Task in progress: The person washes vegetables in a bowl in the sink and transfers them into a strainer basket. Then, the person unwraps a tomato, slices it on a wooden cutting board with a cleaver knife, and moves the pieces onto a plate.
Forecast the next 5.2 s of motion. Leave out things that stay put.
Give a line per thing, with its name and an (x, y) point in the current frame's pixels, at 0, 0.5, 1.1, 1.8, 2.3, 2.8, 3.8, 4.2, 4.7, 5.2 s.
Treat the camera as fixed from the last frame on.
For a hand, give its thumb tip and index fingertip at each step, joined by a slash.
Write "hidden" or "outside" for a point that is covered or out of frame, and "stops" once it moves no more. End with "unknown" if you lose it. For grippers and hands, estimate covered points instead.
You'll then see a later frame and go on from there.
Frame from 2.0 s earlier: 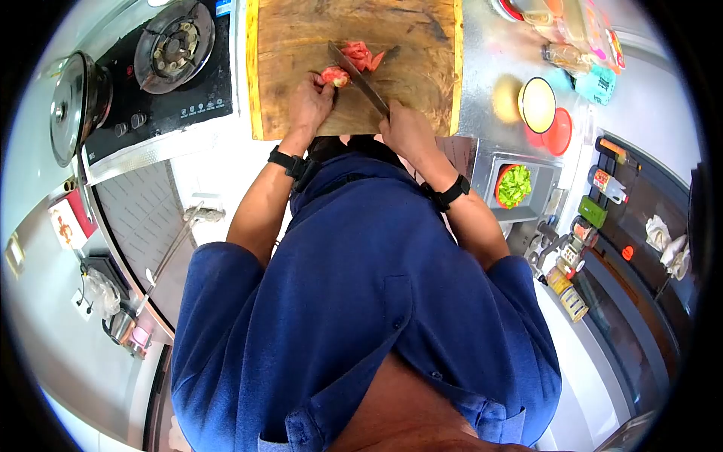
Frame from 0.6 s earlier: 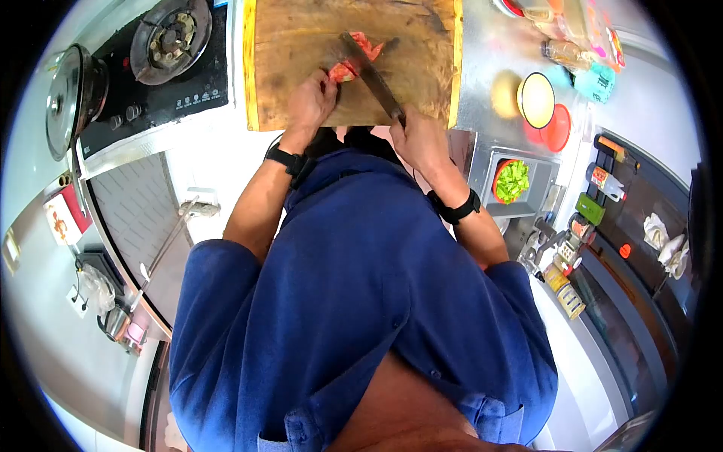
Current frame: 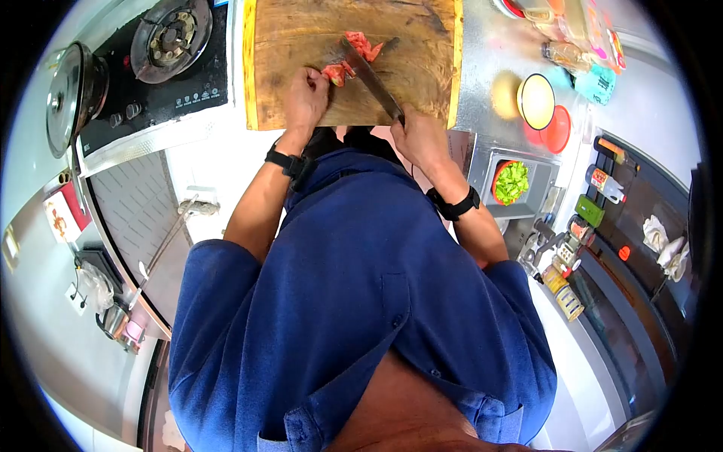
steel cleaver: (372, 79) (359, 83) (364, 76) (362, 81) (363, 83) (361, 74) (363, 76) (376, 74) (371, 92) (379, 92)
left hand: (329, 78)/(320, 81) (334, 86)/(323, 81) (328, 85)/(321, 81) (332, 83)/(328, 79) (335, 81)/(329, 80) (319, 74)/(319, 73) (324, 81)/(322, 77) (327, 84)/(326, 74) (340, 85)/(335, 80) (344, 81)/(343, 80)
right hand: (397, 122)/(402, 112) (390, 121)/(397, 117) (394, 119)/(400, 112) (391, 119)/(397, 111) (391, 119)/(396, 112) (396, 111)/(403, 107) (392, 114)/(397, 107) (405, 118)/(410, 113) (401, 131)/(406, 126) (407, 131)/(409, 123)

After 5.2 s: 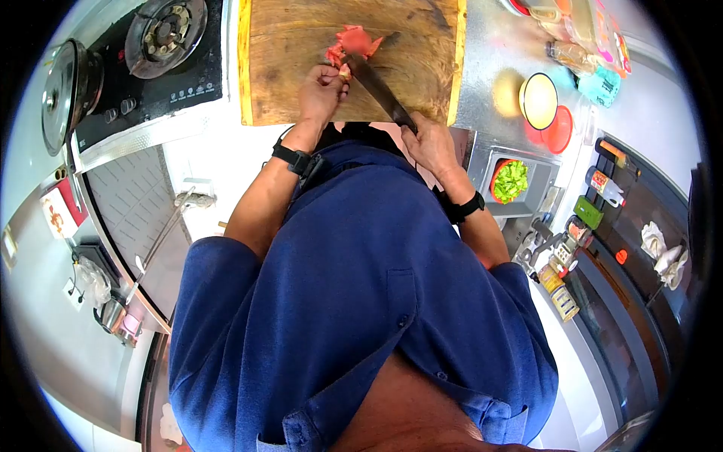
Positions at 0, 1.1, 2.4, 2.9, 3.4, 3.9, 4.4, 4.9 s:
steel cleaver: (377, 88) (370, 86) (370, 84) (372, 86) (374, 75) (363, 87) (364, 85) (367, 81)
tomato chunk with stem core: (345, 71) (339, 73) (337, 76) (339, 79) (332, 80) (330, 80) (327, 68) (329, 65)
left hand: (342, 75)/(341, 75) (335, 79)/(330, 79) (331, 82)/(329, 80) (330, 82)/(331, 80) (323, 83)/(322, 82) (326, 86)/(322, 82) (322, 75)/(316, 73) (325, 75)/(319, 75)
right hand: (405, 128)/(408, 120) (401, 121)/(408, 119) (407, 117)/(411, 110) (415, 111)/(417, 103) (405, 105)/(411, 102) (398, 121)/(404, 117) (396, 120)/(403, 118) (396, 117)/(402, 112)

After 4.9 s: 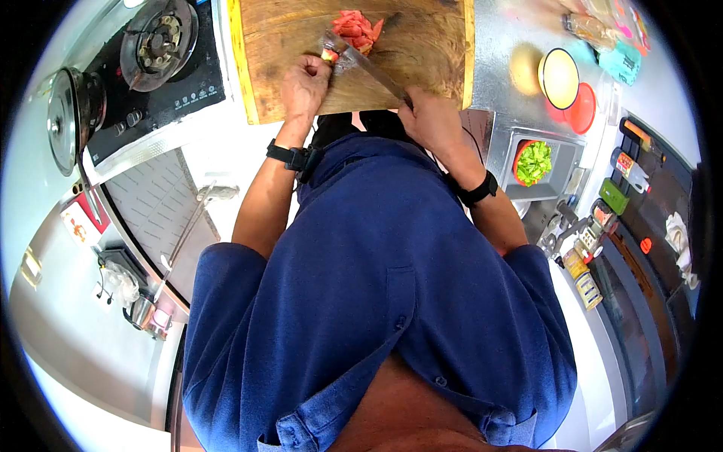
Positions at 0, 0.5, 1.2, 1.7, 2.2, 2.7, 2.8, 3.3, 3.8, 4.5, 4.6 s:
steel cleaver: (371, 69) (360, 77) (351, 81) (344, 83) (364, 62) (386, 63) (396, 64) (404, 65) (392, 81) (466, 40) (464, 40)
left hand: (327, 66)/(322, 66) (329, 66)/(323, 66) (331, 64)/(324, 62) (333, 67)/(322, 63) (327, 64)/(319, 63) (333, 66)/(324, 53) (333, 66)/(324, 52) (315, 66)/(311, 58) (356, 42)/(363, 35) (327, 52)/(333, 46) (340, 58)/(347, 52)
right hand: (405, 105)/(411, 99) (398, 109)/(406, 107) (393, 121)/(399, 119) (390, 124)/(395, 120) (395, 102)/(401, 95) (415, 110)/(422, 106) (421, 110)/(429, 104) (435, 112)/(442, 98) (439, 114)/(436, 107) (441, 80)/(456, 71) (442, 83)/(455, 71)

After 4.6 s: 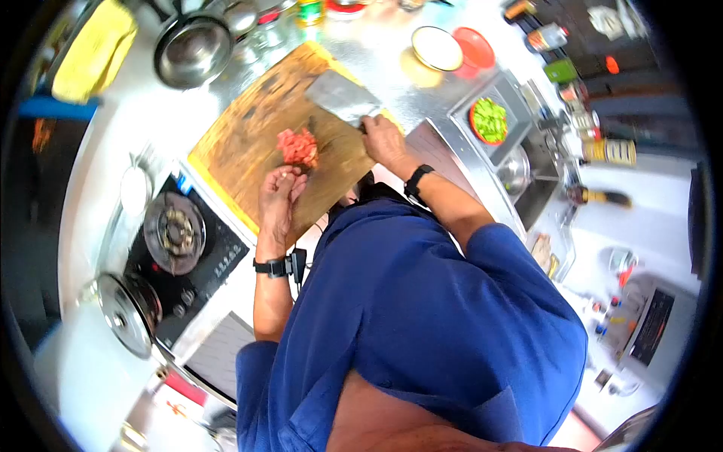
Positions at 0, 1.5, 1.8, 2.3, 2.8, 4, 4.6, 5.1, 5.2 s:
yellow enamel plate with blue rim: (436, 49) (436, 49) (436, 49) (436, 49) (436, 49) (504, 87) (415, 74) (240, 137) (241, 137)
left hand: (290, 178)/(291, 171) (394, 203)/(388, 200) (365, 211)/(361, 207) (322, 202)/(320, 201) (276, 197)/(276, 193) (287, 178)/(288, 179) (278, 196)/(281, 195) (277, 219)/(276, 217) (276, 211)/(274, 210)
right hand: (362, 136)/(361, 122) (520, 291)/(519, 290) (478, 269)/(475, 272) (448, 193)/(447, 192) (395, 107)/(401, 106) (509, 114)/(503, 114) (429, 97)/(425, 103) (259, 128)/(270, 135) (262, 125)/(273, 132)

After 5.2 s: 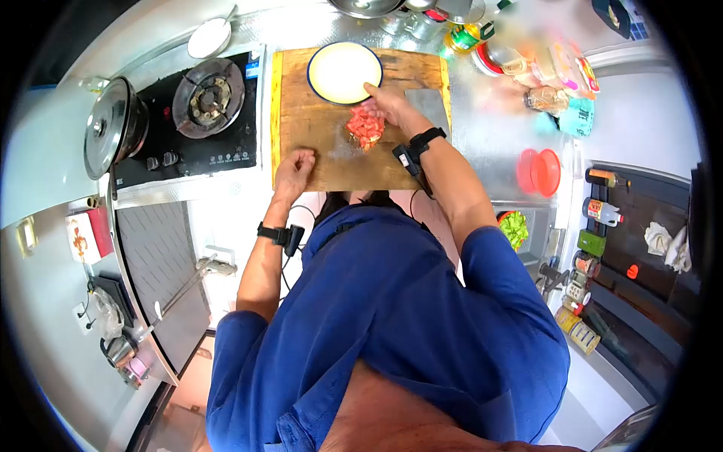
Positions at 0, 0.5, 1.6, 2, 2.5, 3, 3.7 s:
steel cleaver: (426, 111) (428, 123) (393, 152) (382, 148) (384, 95) (417, 106) (388, 163)
pile of chopped tomato pieces: (365, 127) (365, 127) (374, 118) (372, 123) (366, 72) (345, 73) (345, 73)
left hand: (313, 151)/(311, 148) (371, 126)/(362, 101) (390, 122)/(380, 104) (388, 127)/(380, 109) (380, 68)/(372, 53) (330, 47)/(332, 42) (366, 154)/(351, 124)
right hand: (369, 81)/(369, 94) (424, 170)/(435, 155) (389, 185)/(386, 191) (374, 183)/(374, 190) (385, 134)/(387, 144) (413, 145)/(417, 150) (393, 199)/(394, 205)

